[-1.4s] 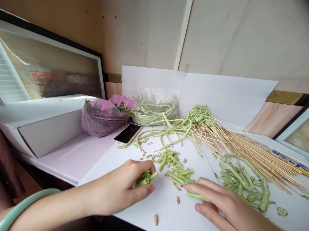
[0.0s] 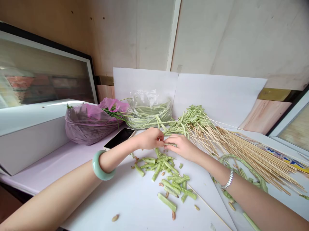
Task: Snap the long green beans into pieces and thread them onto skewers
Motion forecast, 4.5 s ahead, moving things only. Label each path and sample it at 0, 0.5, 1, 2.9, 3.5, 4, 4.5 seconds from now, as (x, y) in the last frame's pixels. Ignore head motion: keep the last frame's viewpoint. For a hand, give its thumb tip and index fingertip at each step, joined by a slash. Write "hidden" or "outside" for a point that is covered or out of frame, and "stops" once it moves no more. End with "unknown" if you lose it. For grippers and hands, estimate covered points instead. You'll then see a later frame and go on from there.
long green bean: (165, 143) (177, 147) (175, 148) (178, 151) (174, 152) (172, 151) (181, 152)
left hand: (163, 144)/(162, 146) (180, 154)/(172, 164) (174, 170)/(163, 163) (181, 155)/(165, 170) (176, 147)/(168, 162) (179, 151)/(168, 166) (175, 153)/(161, 168)
right hand: (162, 147)/(160, 140) (176, 155)/(184, 167) (182, 155)/(190, 169) (182, 158)/(182, 165) (179, 156)/(172, 150) (175, 159)/(176, 160) (178, 160)/(193, 172)

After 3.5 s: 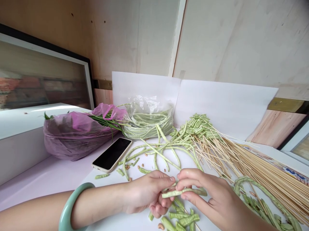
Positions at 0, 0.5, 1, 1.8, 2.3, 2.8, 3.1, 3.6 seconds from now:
long green bean: (181, 192) (179, 189) (197, 210) (185, 197) (179, 226) (183, 229) (179, 194) (172, 198)
bundle of snapped green bean pieces: hidden hidden hidden hidden (172, 221) (172, 220) (167, 196) (165, 190)
left hand: (183, 176)/(171, 197) (187, 188)/(171, 205) (184, 198)/(163, 213) (184, 192)/(176, 206) outside outside/(164, 230) (177, 177)/(174, 201) (175, 171)/(172, 198)
right hand: (186, 188)/(177, 182) (181, 192)/(182, 195) (188, 205)/(210, 226) (183, 199)/(183, 192) (173, 230)/outside (177, 229)/outside (191, 197)/(181, 211) (187, 192)/(181, 200)

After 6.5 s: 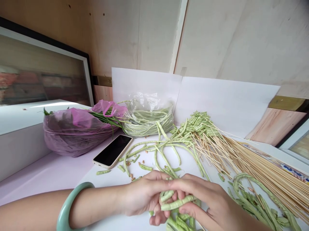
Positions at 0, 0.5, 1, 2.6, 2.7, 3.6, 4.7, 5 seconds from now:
long green bean: (179, 203) (184, 204) (205, 220) hidden (200, 205) (191, 188) (210, 195) (211, 195)
bundle of snapped green bean pieces: (167, 196) (169, 194) (166, 226) hidden hidden (160, 183) (163, 184) (164, 184)
left hand: (177, 180)/(176, 199) (188, 215)/(170, 212) outside unknown
right hand: (180, 198)/(165, 192) (180, 206)/(189, 219) unknown

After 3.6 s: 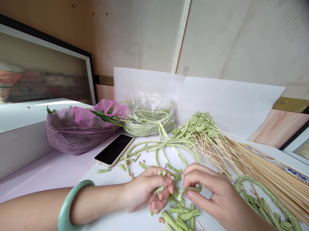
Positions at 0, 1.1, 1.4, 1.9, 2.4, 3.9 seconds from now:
long green bean: (192, 189) (211, 196) (212, 196) (189, 205) hidden (194, 209)
bundle of snapped green bean pieces: (161, 183) (164, 184) (164, 184) (163, 188) (169, 199) (166, 222)
left hand: (175, 182)/(172, 192) (178, 190)/(173, 198) (179, 190)/(173, 197) (180, 182)/(172, 191) (183, 191)/(181, 205) outside
right hand: (186, 189)/(186, 195) (194, 185)/(191, 193) (214, 194)/(198, 192) (199, 200)/(186, 196) (182, 190)/(174, 193) (193, 215)/(198, 227)

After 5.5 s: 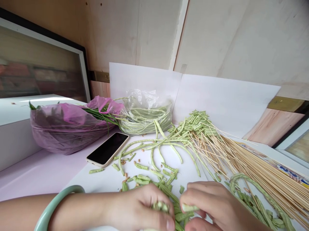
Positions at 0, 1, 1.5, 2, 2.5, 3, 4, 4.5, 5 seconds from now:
long green bean: (190, 208) (178, 201) (178, 201) (178, 201) (179, 200) (172, 199) (174, 207) (175, 212) (188, 171)
bundle of snapped green bean pieces: (160, 209) (162, 194) (163, 225) (160, 217) (157, 209) (157, 189) (159, 196) (160, 202) (160, 223)
left hand: (182, 223)/outside (182, 206)/(168, 203) outside unknown
right hand: (183, 212)/(195, 230) (174, 198)/(176, 202) unknown

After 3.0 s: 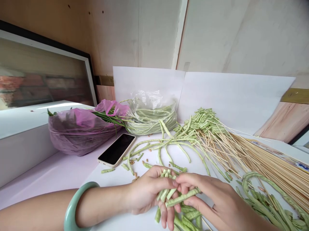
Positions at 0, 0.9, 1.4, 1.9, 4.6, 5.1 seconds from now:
long green bean: (182, 197) (185, 203) (187, 208) (197, 169) hidden hidden
bundle of snapped green bean pieces: (167, 187) (169, 193) (171, 199) (172, 219) (175, 210) (179, 215)

